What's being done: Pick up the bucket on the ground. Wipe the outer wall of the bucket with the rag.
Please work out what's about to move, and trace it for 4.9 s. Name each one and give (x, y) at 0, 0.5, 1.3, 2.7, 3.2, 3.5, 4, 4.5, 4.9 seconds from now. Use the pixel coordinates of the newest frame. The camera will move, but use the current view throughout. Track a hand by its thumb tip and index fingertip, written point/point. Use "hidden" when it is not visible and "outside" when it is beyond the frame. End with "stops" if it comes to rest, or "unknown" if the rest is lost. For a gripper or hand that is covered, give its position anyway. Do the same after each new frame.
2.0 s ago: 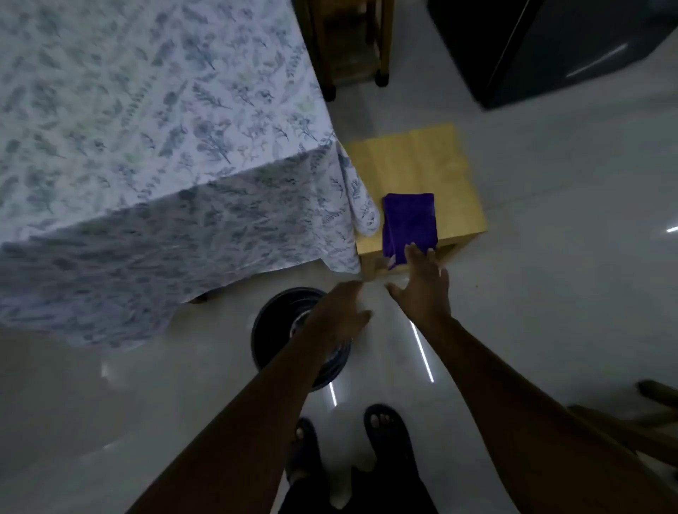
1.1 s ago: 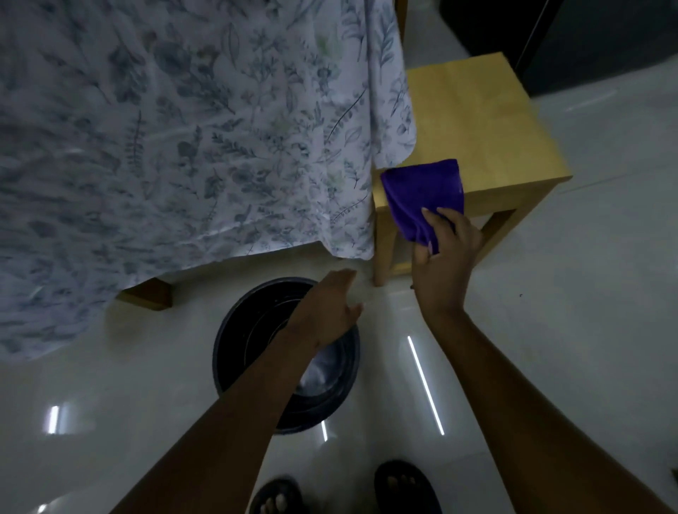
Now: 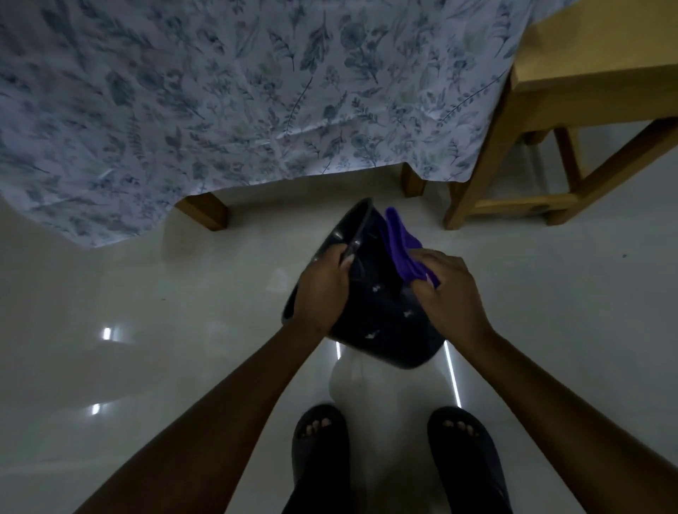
purple rag: (407, 254) (394, 293) (406, 328) (413, 327) (411, 308) (420, 326) (406, 332) (399, 316) (412, 304)
black plastic bucket: (371, 291) (384, 320) (388, 315) (395, 318) (388, 321) (380, 331) (362, 344) (361, 343) (372, 319)
left hand: (348, 253)/(348, 251) (346, 277)/(344, 278) (340, 273)/(343, 278) (351, 263)/(345, 281) (349, 261)/(345, 280) (356, 259)/(348, 273) (338, 270)/(333, 289) (337, 265)/(332, 286) (342, 265)/(342, 272)
right hand: (415, 280)/(410, 253) (372, 296)/(393, 265) (377, 329)/(382, 291) (385, 326)/(386, 289) (385, 301)/(388, 270) (398, 316)/(401, 287) (373, 330)/(379, 297) (383, 300)/(389, 276) (391, 289)/(396, 262)

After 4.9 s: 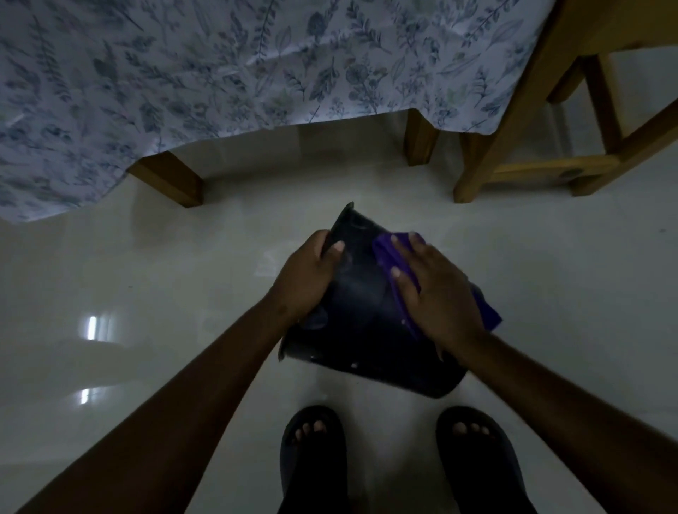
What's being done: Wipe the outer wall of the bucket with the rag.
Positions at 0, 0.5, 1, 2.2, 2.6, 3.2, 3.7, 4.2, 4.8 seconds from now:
purple rag: (424, 288) (423, 287) (426, 292) (427, 273) (420, 293) (438, 264) (440, 263) (438, 271) (427, 291)
black plastic bucket: (373, 307) (379, 306) (380, 303) (392, 284) (388, 298) (385, 286) (395, 281) (400, 282) (400, 276)
left hand: (336, 240)/(336, 250) (328, 242)/(330, 263) (328, 236)/(330, 258) (343, 225)/(341, 244) (338, 232)/(335, 256) (342, 258)/(338, 257) (352, 230)/(346, 241) (348, 237)/(343, 251) (348, 221)/(350, 240)
right hand: (398, 270)/(403, 238) (384, 275)/(392, 239) (383, 297)/(389, 261) (393, 263)/(399, 226) (384, 280)/(389, 243) (404, 247)/(412, 218) (405, 249)/(413, 214) (406, 259)/(414, 225) (392, 298)/(391, 258)

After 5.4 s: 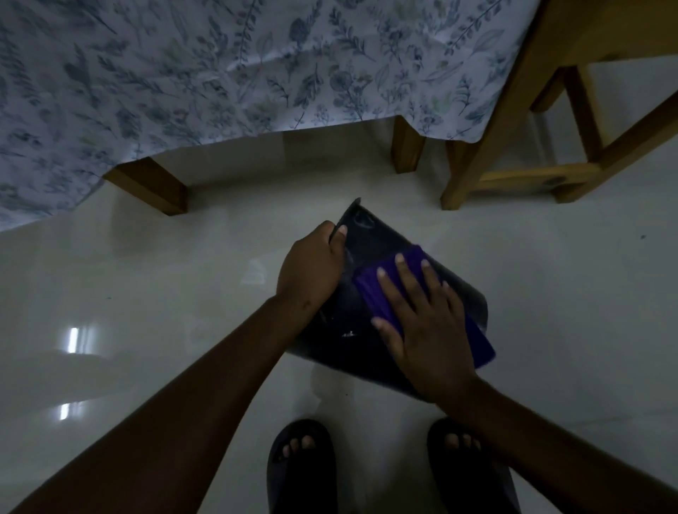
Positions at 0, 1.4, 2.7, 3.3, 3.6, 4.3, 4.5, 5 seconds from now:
purple rag: (418, 311) (418, 327) (424, 267) (413, 263) (419, 281) (427, 283) (411, 316) (441, 280)
black plastic bucket: (383, 304) (386, 302) (392, 285) (390, 298) (380, 299) (379, 306) (383, 296) (384, 291)
left hand: (341, 225)/(338, 250) (349, 227)/(349, 239) (337, 230)/(339, 250) (339, 231)/(339, 254) (342, 229)/(345, 244) (343, 233)/(340, 252) (343, 229)/(341, 247) (348, 250)/(339, 257)
right hand: (380, 306)/(388, 261) (379, 334)/(384, 290) (395, 258)/(395, 222) (405, 245)/(406, 215) (394, 265)/(393, 232) (401, 273)/(401, 236) (379, 349)/(358, 301) (446, 261)/(426, 224)

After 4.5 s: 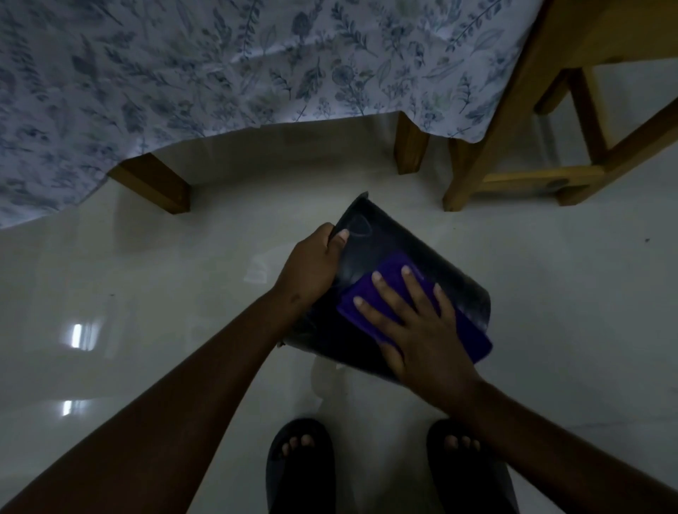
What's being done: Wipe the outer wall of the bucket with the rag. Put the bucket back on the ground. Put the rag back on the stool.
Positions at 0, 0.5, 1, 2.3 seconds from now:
purple rag: (411, 315) (441, 279) (451, 301) outside
black plastic bucket: (383, 294) (384, 289) (332, 252) (444, 204)
left hand: (344, 227)/(342, 245) (349, 247)/(340, 255) (361, 345)/(372, 333) outside
right hand: (379, 347)/(358, 299) (446, 260)/(427, 223) (458, 274)/(455, 228) outside

